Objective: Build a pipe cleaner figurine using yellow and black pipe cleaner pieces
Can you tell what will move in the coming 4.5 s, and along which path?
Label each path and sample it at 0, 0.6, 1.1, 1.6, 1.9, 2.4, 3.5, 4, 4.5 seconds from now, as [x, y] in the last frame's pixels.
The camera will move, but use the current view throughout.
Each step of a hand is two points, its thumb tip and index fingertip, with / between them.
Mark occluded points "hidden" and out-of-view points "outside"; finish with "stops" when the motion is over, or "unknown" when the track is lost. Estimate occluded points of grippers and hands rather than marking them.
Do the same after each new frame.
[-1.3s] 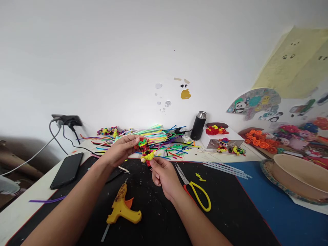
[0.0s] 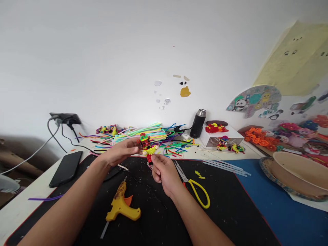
red, yellow and green pipe cleaner figurine: [148, 148] [149, 147] [148, 145] [149, 147] [151, 145] [147, 142] [143, 149] [142, 161] [144, 163]
left hand: [141, 149]/[149, 142] [149, 157]/[151, 154] [148, 154]/[148, 153] [150, 156]/[150, 153] [150, 154]/[152, 152] [147, 150]/[148, 149] [143, 156]/[138, 160] [141, 168]/[137, 170] [143, 169]/[139, 164]
right hand: [151, 154]/[151, 161] [153, 153]/[153, 160] [157, 149]/[157, 162] [154, 151]/[157, 163] [154, 151]/[157, 162] [169, 143]/[165, 150] [172, 174]/[171, 174] stops

